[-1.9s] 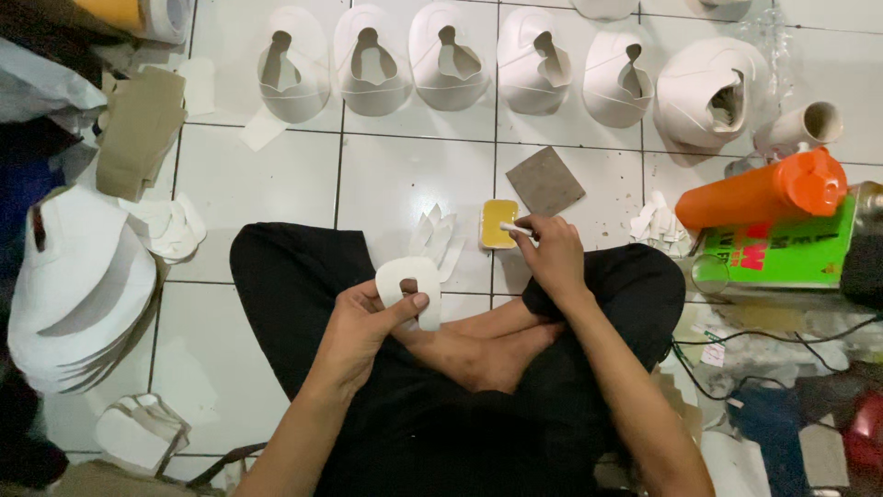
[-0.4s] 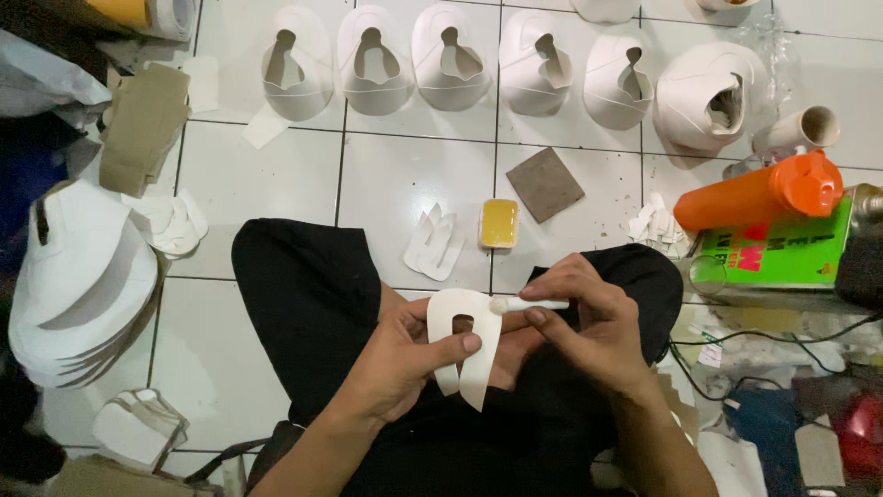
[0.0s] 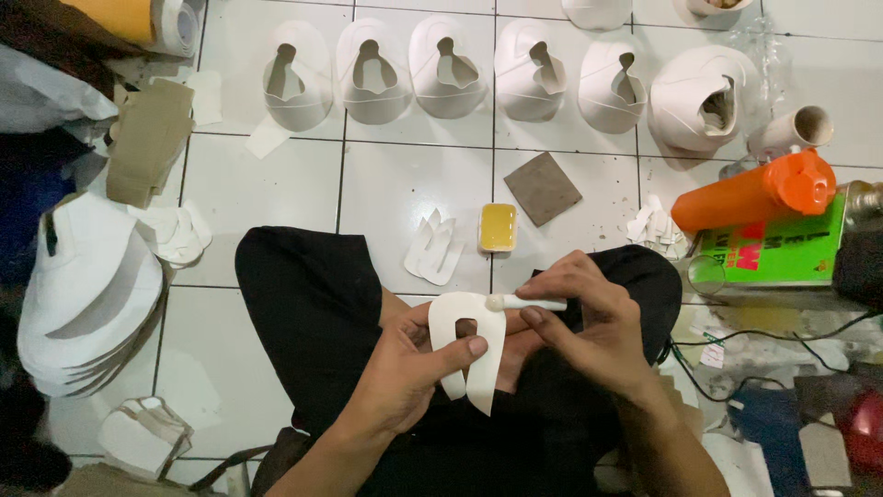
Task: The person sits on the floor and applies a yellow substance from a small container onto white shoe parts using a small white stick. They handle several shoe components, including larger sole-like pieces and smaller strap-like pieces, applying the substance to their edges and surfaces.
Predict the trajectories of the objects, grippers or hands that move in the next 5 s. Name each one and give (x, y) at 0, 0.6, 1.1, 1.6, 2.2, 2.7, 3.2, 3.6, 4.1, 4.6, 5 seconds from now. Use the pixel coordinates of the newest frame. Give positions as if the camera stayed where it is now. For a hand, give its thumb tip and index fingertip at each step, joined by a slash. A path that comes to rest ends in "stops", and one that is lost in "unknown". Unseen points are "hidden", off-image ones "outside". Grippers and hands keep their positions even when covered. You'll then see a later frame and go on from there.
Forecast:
small white glue stick: (526, 302) (535, 298) (523, 327) (532, 319) (516, 341) (511, 365) (572, 320) (578, 301) (562, 263) (516, 227) (503, 227)
white U-shaped shoe piece: (466, 345) (471, 345) (463, 328) (464, 337) (453, 317) (443, 304) (300, 180) (278, 166) (287, 170) stops
left hand: (484, 352)/(481, 330) (490, 351)/(483, 340) (478, 329)/(482, 313) (482, 361)/(484, 330) (471, 334)/(466, 299) (461, 318)/(454, 287) (318, 197)/(314, 184) (287, 183)/(294, 173) (273, 185)/(256, 167) (441, 295)/(441, 273) (418, 271)/(410, 263)
right hand: (528, 315)/(527, 300) (536, 307)/(535, 297) (526, 343)/(520, 327) (534, 334)/(528, 313) (524, 357)/(516, 341) (540, 389)/(512, 365) (582, 332)/(579, 317) (582, 310)/(577, 299) (565, 272)/(562, 261) (509, 234)/(514, 229) (500, 237)/(504, 231)

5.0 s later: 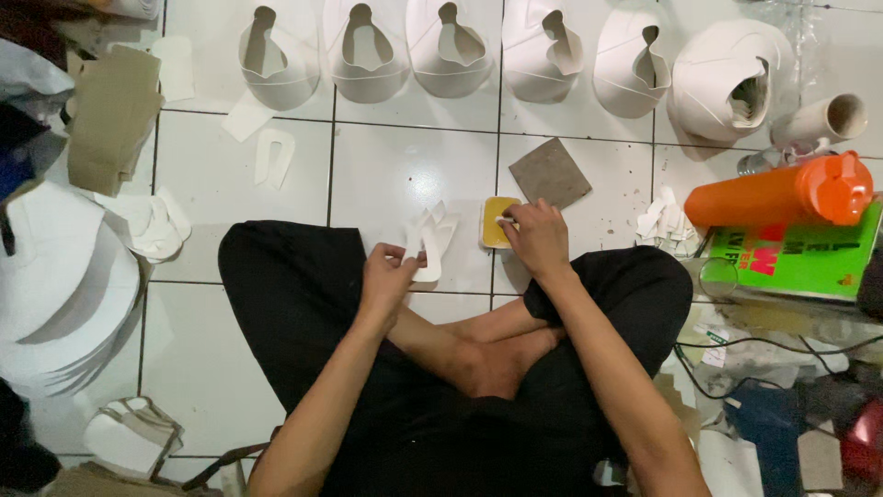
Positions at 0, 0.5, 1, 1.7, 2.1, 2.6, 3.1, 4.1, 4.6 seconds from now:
small white glue stick: (508, 221) (516, 247) (530, 247) (557, 346) (571, 357) (569, 351) (561, 391) (525, 424) (552, 327)
white U-shaped shoe piece: (422, 253) (393, 265) (414, 290) (492, 399) (499, 401) (507, 406) (502, 404) (495, 356) (496, 387)
left hand: (417, 269)/(408, 259) (404, 263)/(397, 258) (429, 281)/(423, 271) (504, 362)/(509, 344) (508, 370)/(515, 362) (514, 377)/(517, 368) (502, 356)/(503, 346) (495, 361)/(504, 319) (508, 395)/(508, 374)
right hand: (505, 231)/(509, 225) (511, 256)/(519, 252) (525, 251)/(529, 254) (560, 357)/(557, 341) (569, 369)/(570, 352) (569, 363)/(565, 342) (558, 399)/(549, 381) (523, 438)/(521, 427) (550, 340)/(544, 323)

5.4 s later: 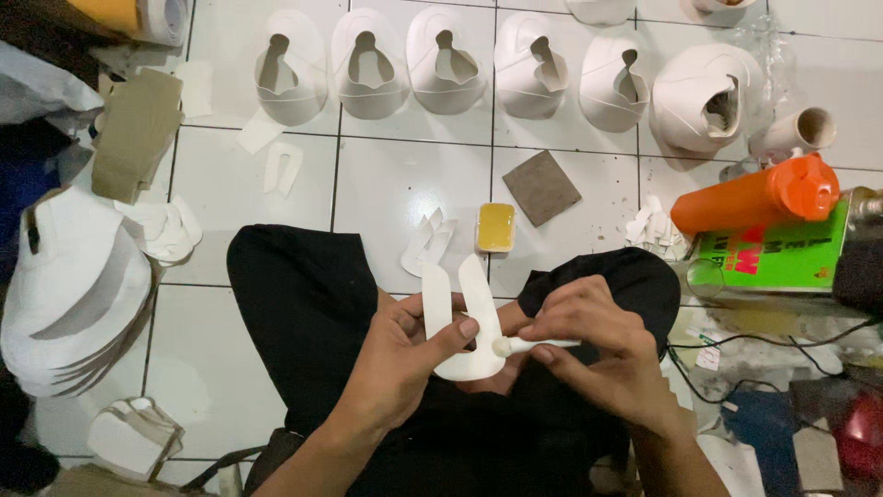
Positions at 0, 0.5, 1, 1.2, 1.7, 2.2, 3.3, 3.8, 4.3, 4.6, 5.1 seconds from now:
small white glue stick: (535, 345) (531, 324) (534, 328) (536, 338) (545, 315) (533, 316) (552, 305) (555, 310) (535, 330) (570, 379) (554, 371)
white U-shaped shoe piece: (462, 323) (470, 334) (471, 329) (467, 324) (456, 310) (452, 300) (461, 302) (463, 300) (454, 290) (449, 276) (472, 300)
left hand: (475, 334)/(471, 311) (492, 361)/(499, 329) (492, 358)/(505, 319) (486, 348)/(488, 324) (478, 348)/(443, 261) (465, 332)/(444, 261) (476, 336)/(476, 277) (479, 335)/(482, 278) (474, 324)/(466, 264) (460, 307)/(453, 256) (489, 365)/(471, 284)
right hand: (529, 358)/(524, 341) (529, 337)/(523, 320) (534, 342)/(525, 325) (536, 354)/(529, 338) (547, 327)/(541, 312) (532, 324)/(531, 312) (553, 315)/(558, 302) (557, 320)/(560, 304) (530, 335)/(534, 322) (575, 399)/(560, 378) (565, 388)/(542, 368)

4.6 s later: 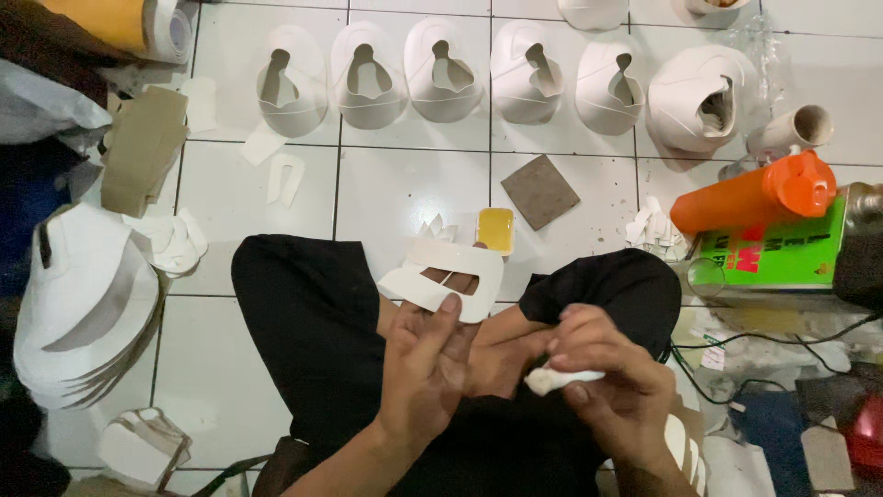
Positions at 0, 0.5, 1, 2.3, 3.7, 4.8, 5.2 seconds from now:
small white glue stick: (564, 377) (548, 369) (549, 361) (518, 342) (516, 344) (510, 367) (514, 234)
white U-shaped shoe piece: (446, 279) (468, 302) (478, 337) (466, 364) (468, 361) (459, 339) (423, 324)
left hand: (457, 309)/(449, 260) (486, 365)/(467, 287) (461, 343)/(477, 322) (484, 366)/(490, 360) (476, 345)/(481, 338) (474, 343)/(466, 339) (444, 331)/(435, 324)
right hand: (570, 396)/(555, 376) (559, 386)/(536, 367) (563, 374)/(535, 364) (536, 360)/(524, 346) (531, 362)/(523, 345) (534, 392)/(512, 369) (510, 245)/(508, 237)

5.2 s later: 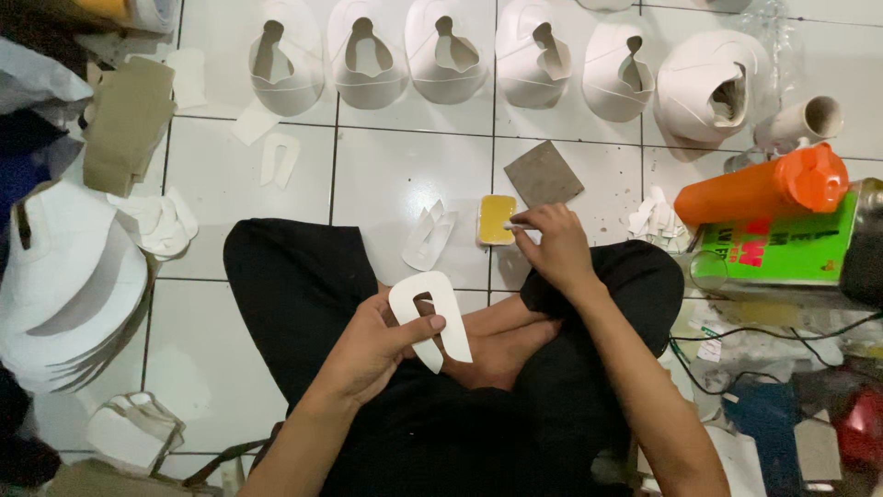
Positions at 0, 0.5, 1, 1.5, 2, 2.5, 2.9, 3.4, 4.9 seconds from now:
small white glue stick: (520, 226) (507, 224) (519, 252) (518, 312) (525, 323) (517, 340) (514, 332) (508, 333) (508, 381)
white U-shaped shoe piece: (429, 318) (425, 318) (437, 314) (454, 337) (456, 333) (453, 323) (456, 326) (460, 326) (444, 307)
left hand: (451, 325)/(441, 317) (445, 327)/(438, 315) (456, 328)/(446, 311) (472, 351)/(470, 317) (474, 349)/(470, 321) (469, 336)/(466, 304) (476, 357)/(474, 321) (481, 353)/(479, 314) (465, 335)/(454, 296)
right hand: (516, 238)/(515, 229) (506, 236)/(504, 230) (514, 263)/(516, 257) (514, 323)/(511, 313) (521, 336)/(512, 322) (522, 351)/(512, 340) (523, 339)/(515, 328) (515, 358)/(510, 332) (522, 404)/(507, 387)

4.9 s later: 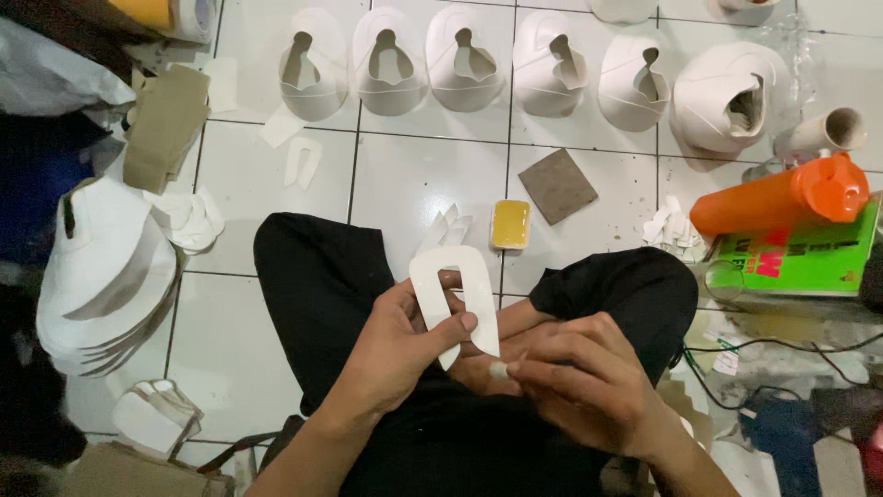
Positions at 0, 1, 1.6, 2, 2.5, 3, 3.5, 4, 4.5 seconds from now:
small white glue stick: (513, 370) (589, 277) (573, 270) (547, 234) (525, 218) (514, 220) (525, 244) (544, 235) (574, 278)
white U-shaped shoe piece: (454, 298) (383, 230) (341, 165) stops
white U-shaped shoe piece: (444, 231) (444, 231) (444, 231) (444, 231) (444, 231) (444, 231) (422, 236) (400, 243) (469, 297)
left hand: (473, 326)/(464, 289) (396, 251)/(395, 243) (356, 164)/(330, 167) (351, 170)/(310, 168) (419, 243)/(422, 237) (457, 268)/(444, 252) (415, 240)/(415, 238) (410, 251)/(408, 242) (485, 298)/(483, 288)
right hand: (527, 392)/(513, 375) (595, 283)/(593, 275) (574, 279)/(570, 271) (539, 243)/(540, 232) (516, 226)/(521, 222) (509, 232)/(508, 226) (514, 252)/(522, 250) (538, 234)/(545, 249) (579, 287)/(580, 274)

